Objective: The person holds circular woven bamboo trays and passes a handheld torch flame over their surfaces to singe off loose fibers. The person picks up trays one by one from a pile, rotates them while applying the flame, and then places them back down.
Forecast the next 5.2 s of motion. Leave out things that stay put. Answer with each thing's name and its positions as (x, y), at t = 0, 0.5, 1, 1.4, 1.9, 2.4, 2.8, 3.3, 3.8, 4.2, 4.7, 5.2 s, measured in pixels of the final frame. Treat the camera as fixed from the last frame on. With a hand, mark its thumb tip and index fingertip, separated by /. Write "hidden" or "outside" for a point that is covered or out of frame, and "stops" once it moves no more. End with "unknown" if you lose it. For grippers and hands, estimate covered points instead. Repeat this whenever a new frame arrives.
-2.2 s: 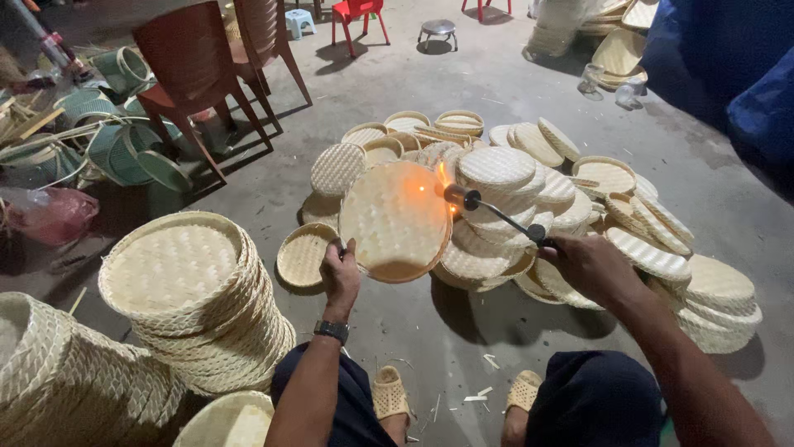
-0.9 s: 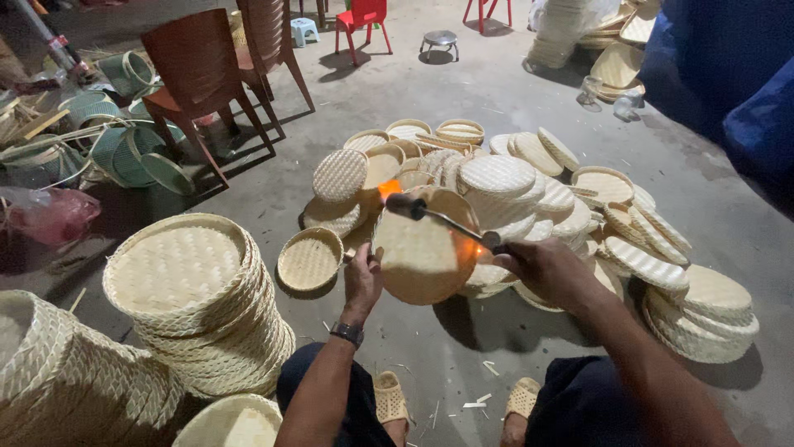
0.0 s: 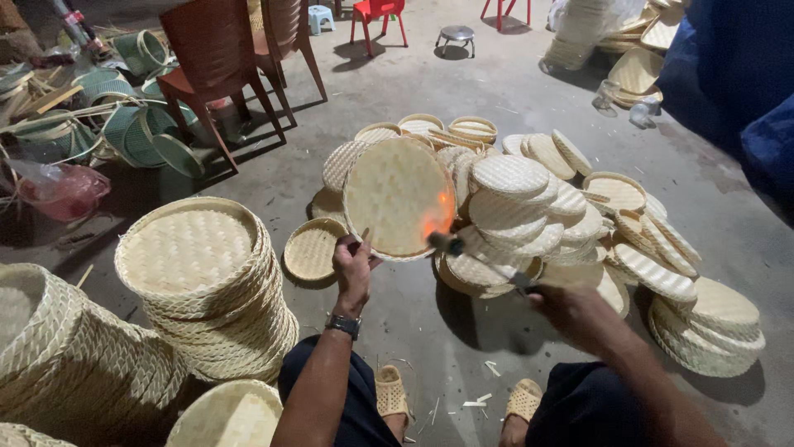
handheld gas torch: (494, 267) (523, 206) (560, 183) (560, 196) (547, 204) (475, 290) (493, 266) (515, 263) (524, 262) (526, 265) (512, 302) (513, 255)
round woven bamboo tray: (398, 199) (429, 221) (487, 252) (516, 301) (489, 296) (400, 214) (380, 207) (395, 218) (405, 233) (407, 245) (408, 231) (424, 257)
left hand: (368, 240)/(366, 235) (401, 268)/(393, 257) (477, 327)/(478, 297) (432, 285)/(431, 261) (424, 280)/(433, 277) (358, 248)/(359, 238) (350, 259)/(341, 240) (345, 240)/(344, 231) (348, 232)/(353, 223) (358, 229)/(364, 222) (353, 226)/(359, 219) (386, 233)/(390, 222)
right hand: (534, 296)/(529, 294) (548, 255)/(553, 244) (564, 250)/(565, 253) (580, 268)/(580, 266) (570, 267)/(571, 260) (523, 324)/(523, 315) (534, 316)/(532, 312) (555, 308)/(554, 304) (562, 311)/(558, 305) (566, 307)/(560, 297) (557, 341)/(551, 334) (561, 304)/(553, 295)

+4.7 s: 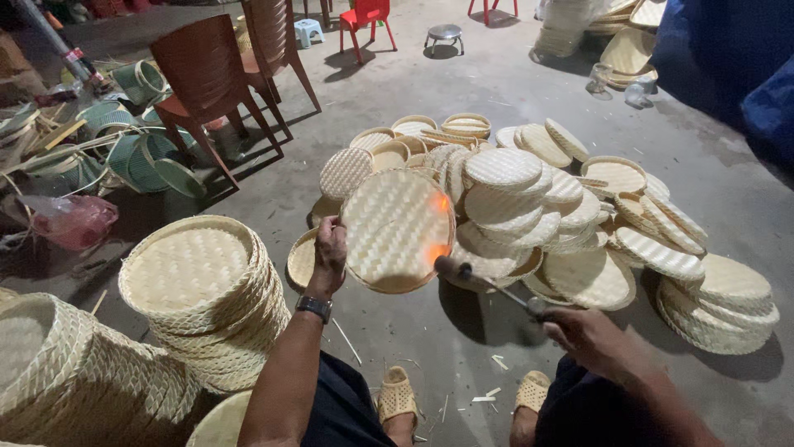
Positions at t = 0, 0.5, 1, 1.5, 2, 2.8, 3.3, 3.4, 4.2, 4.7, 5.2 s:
handheld gas torch: (504, 291) (498, 244) (549, 260) (495, 267) (502, 259) (488, 271) (500, 252) (509, 242) (497, 291) (516, 269) (522, 249)
round woven bamboo tray: (397, 230) (414, 254) (388, 254) (418, 290) (422, 270) (422, 250) (419, 251) (416, 248) (385, 228) (381, 227) (391, 244)
left hand: (342, 229)/(348, 222) (375, 233)/(378, 222) (390, 247)/(403, 231) (398, 257)/(399, 242) (388, 258)/(398, 248) (373, 256)/(380, 241) (367, 258)/(369, 239) (365, 257)/(366, 238) (330, 245)/(329, 234) (319, 247)/(318, 230) (335, 250)/(341, 234)
right hand: (550, 326)/(545, 320) (548, 289)/(541, 280) (594, 309)/(589, 297) (548, 305)/(543, 308) (551, 297)/(542, 296) (529, 317)/(525, 309) (544, 291)/(538, 284) (544, 288)/(538, 282) (547, 323)/(541, 313) (568, 310)/(558, 306) (572, 290)/(561, 287)

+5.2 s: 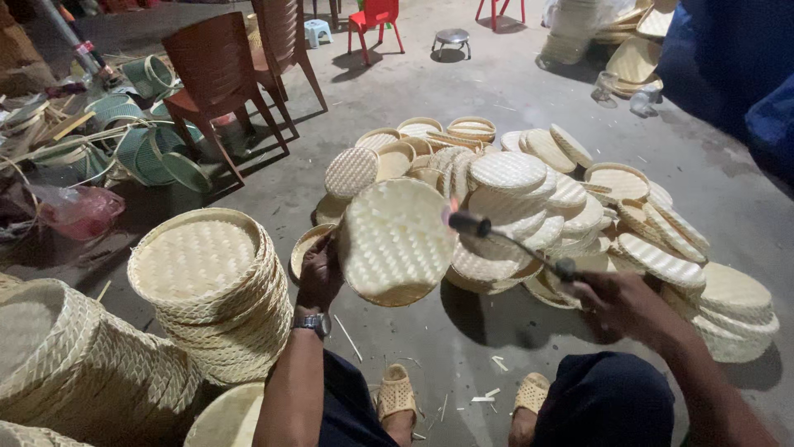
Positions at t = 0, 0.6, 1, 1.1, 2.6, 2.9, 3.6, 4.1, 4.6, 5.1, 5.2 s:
handheld gas torch: (526, 250) (517, 266) (525, 249) (508, 247) hidden hidden (544, 227) (593, 223) (644, 241) (660, 278) (657, 277)
round woven bamboo tray: (397, 241) (410, 246) (416, 256) (423, 258) (296, 379) (240, 428) (237, 438) (253, 390) stops
left hand: (342, 245)/(348, 230) (349, 239)/(359, 229) (363, 244)/(379, 238) (369, 242)/(385, 234) (333, 412)/(338, 402) (290, 444)/(294, 445) outside/(286, 439) (369, 285)/(361, 271) (468, 256)/(461, 274) (476, 244)/(478, 257) (477, 244)/(476, 257)
right hand: (575, 290)/(563, 288) (568, 322)/(560, 312) (569, 295)/(560, 291) (561, 295)/(552, 291) unknown

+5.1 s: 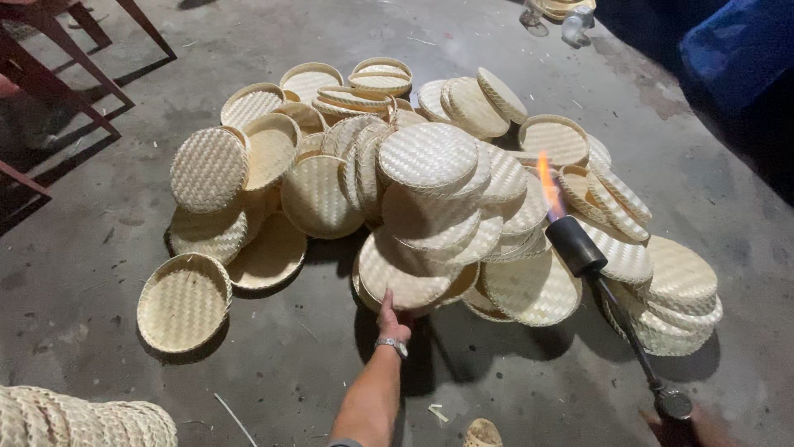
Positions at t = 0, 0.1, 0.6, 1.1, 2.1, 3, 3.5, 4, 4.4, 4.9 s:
handheld gas torch: (620, 317) (618, 316) (618, 321) (604, 320) (512, 324) (522, 294) (505, 285) (498, 293) (484, 311) hidden
round woven bamboo tray: hidden hidden hidden hidden (213, 420) (205, 405) (205, 368) (224, 343) (192, 299) (9, 255)
small stack of woven bamboo trays: (416, 293) (414, 293) (418, 286) (410, 289) (355, 392) (378, 416) stops
left hand: (388, 279)/(394, 283) (390, 277)/(392, 284) (393, 272)/(384, 283) (393, 268)/(383, 269) outside (184, 444)/(209, 435) (178, 401)/(196, 400) (220, 358)/(219, 347) (119, 334)/(136, 314) outside
right hand: (645, 399)/(652, 374) (644, 398)/(650, 372) (643, 398)/(648, 371) (642, 401)/(646, 372) (568, 417)/(566, 394) (577, 380)/(573, 351) (563, 367)/(567, 340) (553, 366)/(555, 338) (544, 381)/(543, 356) (493, 338)/(496, 313)

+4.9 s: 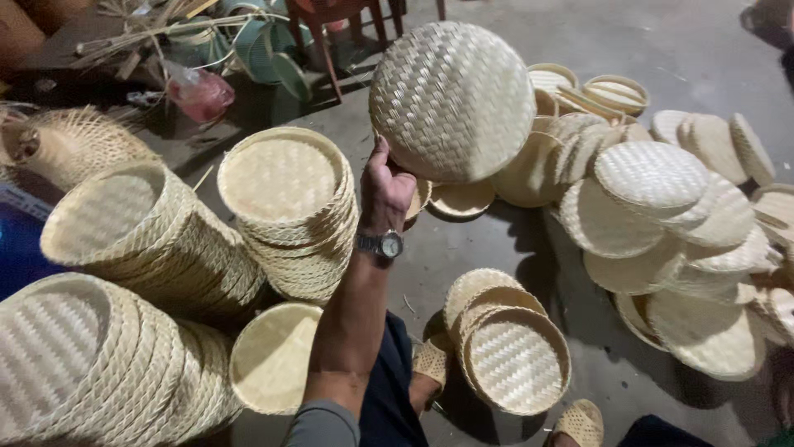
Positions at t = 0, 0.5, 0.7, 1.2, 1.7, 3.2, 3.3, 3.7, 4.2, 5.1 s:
handheld gas torch: hidden hidden hidden (570, 222) (579, 229) (567, 245) (582, 236) (600, 239) (585, 250) (560, 270)
round woven bamboo tray: (452, 102) (412, 104) (415, 107) (437, 124) (447, 132) (439, 156) (442, 153) (452, 159) (441, 163) (440, 163)
left hand: (377, 136)/(390, 122) (353, 144)/(364, 132) (356, 144)/(366, 132) (391, 160)/(387, 147) (387, 153)/(399, 143) (377, 167)/(390, 162) (379, 167)/(391, 163) (380, 163)/(391, 158) (364, 165)/(375, 159) (372, 165)/(386, 159)
right hand: (727, 278)/(734, 268) (692, 274)/(699, 259) (687, 276)/(693, 259) (625, 297)/(624, 268) (616, 292)/(617, 285) (612, 304)/(612, 286) (623, 304)/(624, 284) (645, 306)/(641, 294) unknown

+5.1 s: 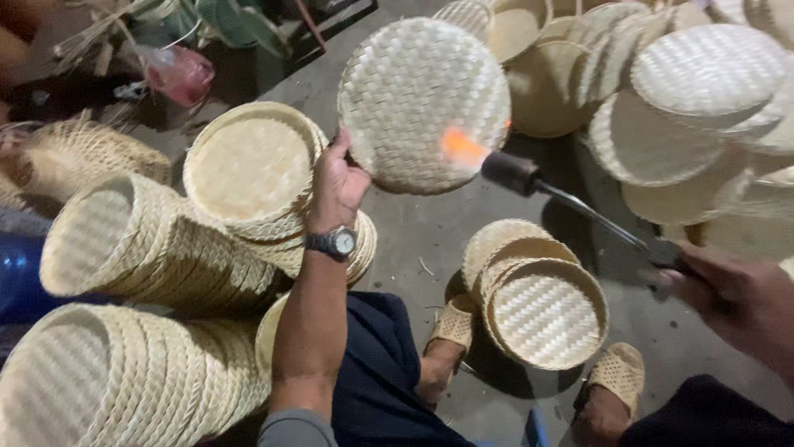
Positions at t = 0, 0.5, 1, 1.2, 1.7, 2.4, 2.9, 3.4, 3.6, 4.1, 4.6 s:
handheld gas torch: (589, 214) (621, 183) (605, 185) (626, 174) (627, 160) (574, 178) (544, 204) (591, 163) (625, 162) (553, 212) (619, 166)
round woven bamboo tray: (423, 106) (435, 114) (448, 133) (450, 138) (463, 155) (475, 162) (472, 145) (470, 144) (474, 137) (472, 125) (486, 156)
left hand: (342, 125)/(359, 113) (347, 121)/(359, 109) (368, 122)/(377, 120) (372, 122)/(384, 122) (405, 130)/(415, 130) (413, 134)/(435, 132) (387, 124)/(423, 120) (406, 135)/(422, 125) (403, 132)/(417, 120) (405, 129)/(414, 113) (420, 136)/(439, 127)
right hand: (665, 280)/(662, 255) (687, 262)/(682, 241) (679, 254)/(669, 239) (691, 247)/(680, 237) (687, 239)/(670, 225) (645, 242)/(639, 209) (620, 268)/(612, 227) (658, 233)/(648, 213) (679, 230)/(667, 220) (629, 277)/(617, 244) (679, 245)/(670, 222)

